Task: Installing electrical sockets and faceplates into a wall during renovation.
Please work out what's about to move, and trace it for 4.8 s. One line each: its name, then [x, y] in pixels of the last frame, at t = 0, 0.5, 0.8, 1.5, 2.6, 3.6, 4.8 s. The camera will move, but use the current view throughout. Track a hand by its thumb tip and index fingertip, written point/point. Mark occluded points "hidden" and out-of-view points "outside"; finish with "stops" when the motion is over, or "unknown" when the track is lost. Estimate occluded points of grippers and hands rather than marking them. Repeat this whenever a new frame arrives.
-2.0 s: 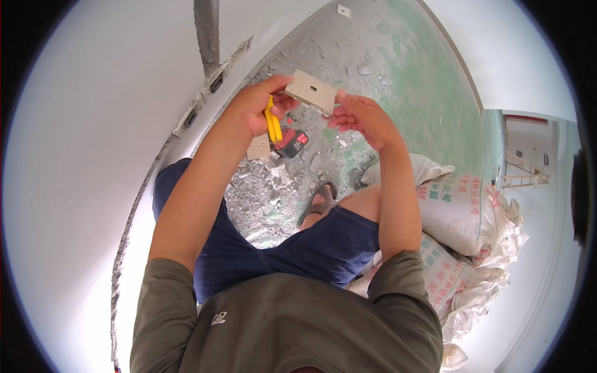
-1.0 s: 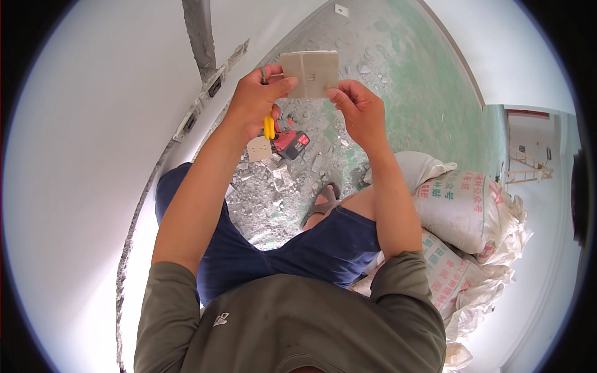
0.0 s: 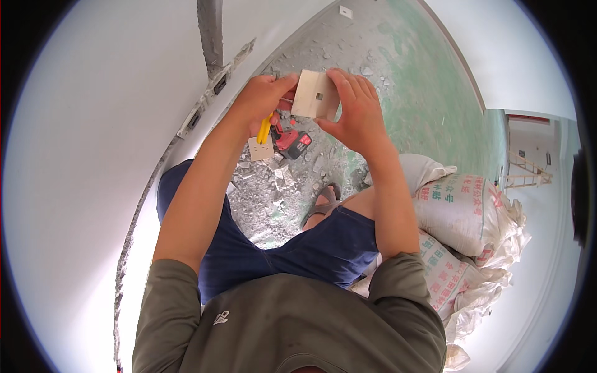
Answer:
beige single-port wall plate: [316, 95] [319, 91] [317, 93] [317, 95] [323, 94] [326, 91] [330, 89]
yellow utility knife: [264, 129] [262, 129] [264, 130] [265, 131] [277, 87] [274, 83] [280, 127]
left hand: [296, 77]/[296, 91] [294, 79]/[293, 94] [294, 81]/[295, 93] [297, 81]/[299, 93] [308, 93]/[305, 78] [315, 91]/[310, 78] [312, 69]/[317, 87]
right hand: [324, 115]/[330, 74] [327, 117]/[338, 73] [323, 118]/[333, 73] [322, 120]/[331, 74] [337, 99]/[342, 88] [342, 92]/[347, 83] [341, 79]/[328, 86]

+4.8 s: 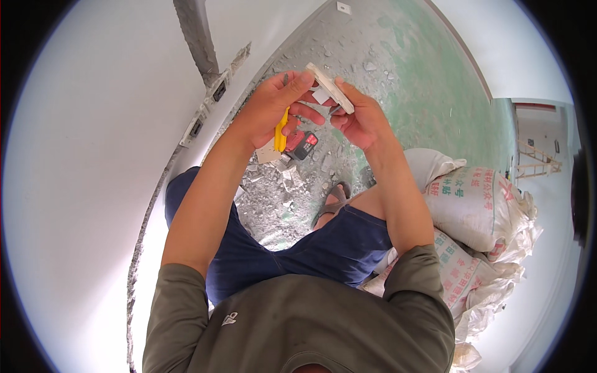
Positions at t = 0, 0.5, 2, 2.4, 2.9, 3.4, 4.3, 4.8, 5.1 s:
beige single-port wall plate: [329, 89] [336, 89] [338, 93] [333, 91] [341, 89] [335, 98] [374, 95] [341, 122] [351, 100]
yellow utility knife: [281, 131] [283, 135] [287, 130] [284, 91] [273, 89] [272, 86] [262, 113] [293, 184] [310, 223]
left hand: [308, 70]/[316, 88] [317, 82]/[318, 89] [321, 90]/[319, 80] [316, 98]/[314, 83] [304, 86]/[302, 75] [304, 91]/[300, 80] [276, 62]/[278, 68] [333, 141]/[335, 145] [334, 184]/[336, 189]
right hand: [341, 78]/[328, 86] [339, 80]/[327, 89] [348, 87]/[352, 78] [333, 94]/[346, 87] [340, 96]/[351, 86] [333, 99]/[341, 92] [388, 91]/[386, 94] [366, 134]/[367, 132] [349, 107]/[349, 104]

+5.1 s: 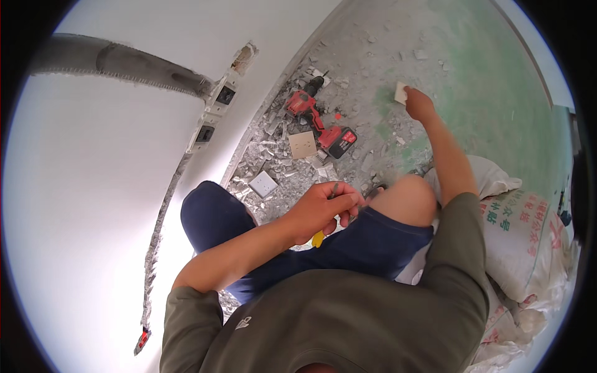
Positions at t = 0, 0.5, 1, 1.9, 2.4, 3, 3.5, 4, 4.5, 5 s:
beige single-port wall plate: [401, 93] [414, 99] stops
yellow utility knife: [319, 237] [327, 193] [303, 194] [273, 165] [270, 159] [272, 159] [274, 158] [273, 153] [278, 145] [275, 147]
red cordless drill: [315, 117] [315, 117] [320, 109] [239, 204] [256, 182] [262, 176] [261, 175] [256, 178] [248, 190] [240, 197]
left hand: [355, 198]/[359, 203] [325, 140]/[335, 166] [301, 149]/[314, 150] [285, 98]/[289, 114] [283, 99]/[281, 112] [285, 101]/[283, 113] [283, 105]/[276, 116] [274, 104]/[276, 102] [268, 99]/[273, 92] [257, 110]/[259, 104]
right hand: [405, 100]/[405, 96] [328, 131]/[334, 115] [327, 117]/[335, 100] [295, 147]/[295, 143] [287, 142]/[287, 137] [287, 140]/[286, 136] [289, 136]/[287, 135] [296, 141]/[294, 138] [297, 146]/[290, 136] [289, 159]/[286, 151]

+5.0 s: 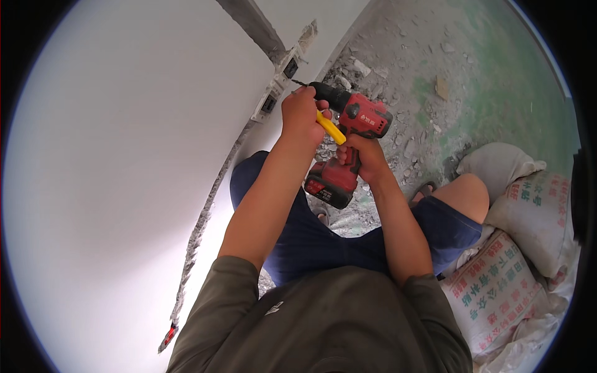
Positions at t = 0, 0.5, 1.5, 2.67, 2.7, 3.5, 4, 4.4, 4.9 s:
yellow utility knife: [329, 127] [323, 128] [320, 129] [328, 131] [328, 131] [383, 133] [312, 171] hidden hidden
red cordless drill: [350, 140] [345, 138] [346, 139] [365, 138] [368, 137] [471, 110] [436, 101] [439, 108] [442, 103]
left hand: [312, 89]/[312, 86] [304, 89]/[302, 84] [297, 94]/[293, 87] [306, 98]/[291, 90] [307, 98]/[293, 90] [369, 93]/[361, 82] [295, 131]/[297, 120] [295, 114]/[280, 103] [303, 104]/[284, 89]
right hand: [344, 138]/[338, 131] [337, 142]/[334, 138] [336, 143]/[334, 134] [356, 140]/[351, 126] [359, 138]/[356, 125] [458, 103]/[470, 92] [429, 104]/[436, 99] [432, 124]/[434, 122] [324, 72]/[322, 62]

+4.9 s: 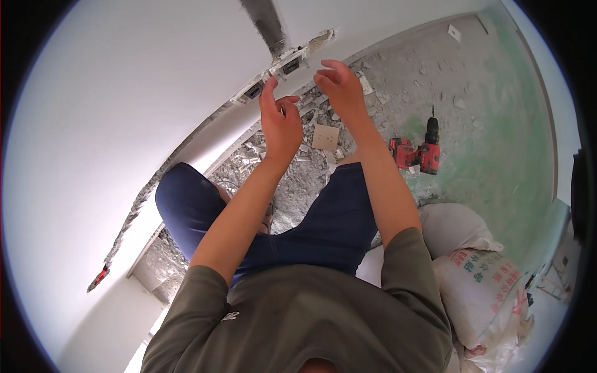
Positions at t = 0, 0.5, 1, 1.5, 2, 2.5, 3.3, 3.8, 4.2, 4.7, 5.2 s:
white socket module with dark center: [290, 65] [288, 65] [288, 67] [287, 68] [288, 72] [289, 71] [293, 75] [294, 75] [293, 84] [297, 77] [299, 75]
left hand: [285, 102]/[275, 81] [284, 100]/[274, 81] [288, 101]/[274, 80] [288, 102]/[274, 81] [286, 100]/[270, 82] [293, 103]/[272, 82] [290, 95]/[273, 80] [284, 83]/[275, 80] [282, 90]/[274, 86] [289, 84]/[283, 87] [285, 84]/[283, 94]
right hand: [320, 78]/[324, 67] [305, 64]/[307, 57] [307, 65]/[310, 57] [305, 70]/[311, 60] [308, 76]/[311, 65] [313, 70]/[314, 61] [313, 76]/[315, 62] [311, 76]/[314, 63] [309, 83]/[318, 72] [303, 66]/[315, 59] [288, 73]/[310, 59]

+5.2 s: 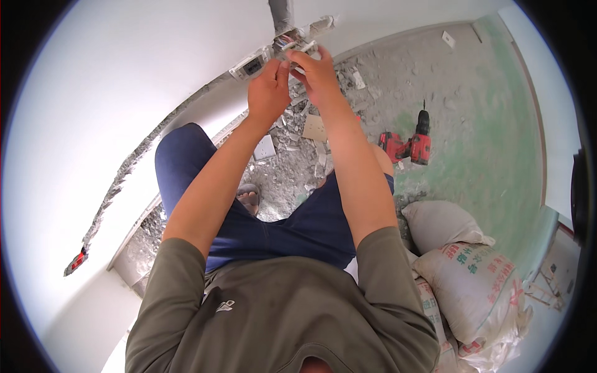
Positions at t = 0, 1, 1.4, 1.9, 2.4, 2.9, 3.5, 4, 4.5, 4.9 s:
yellow utility knife: hidden [273, 138] [285, 140] [278, 136] [272, 132] [266, 128] [271, 136] stops
white socket module with dark center: [300, 54] [308, 56] [306, 56] [296, 69] [296, 71] [298, 68] stops
beige five-hole socket faceplate: [315, 128] [315, 128] [315, 128] [315, 128] [315, 128] [315, 128] [313, 131] [317, 121] [333, 58] [376, 36]
left hand: [285, 64]/[282, 74] [278, 84]/[279, 80] [282, 86]/[282, 66] [275, 87]/[279, 68] [274, 92]/[287, 77] [282, 78]/[282, 79] [282, 89]/[286, 78] stops
right hand: [289, 54]/[310, 46] [289, 73]/[322, 39] [284, 70]/[324, 39] [306, 55]/[306, 63] [307, 58]/[299, 62] [318, 66]/[312, 70] [316, 132]/[317, 115] [317, 137]/[323, 121] [311, 76]/[351, 46] [356, 57]/[375, 18]

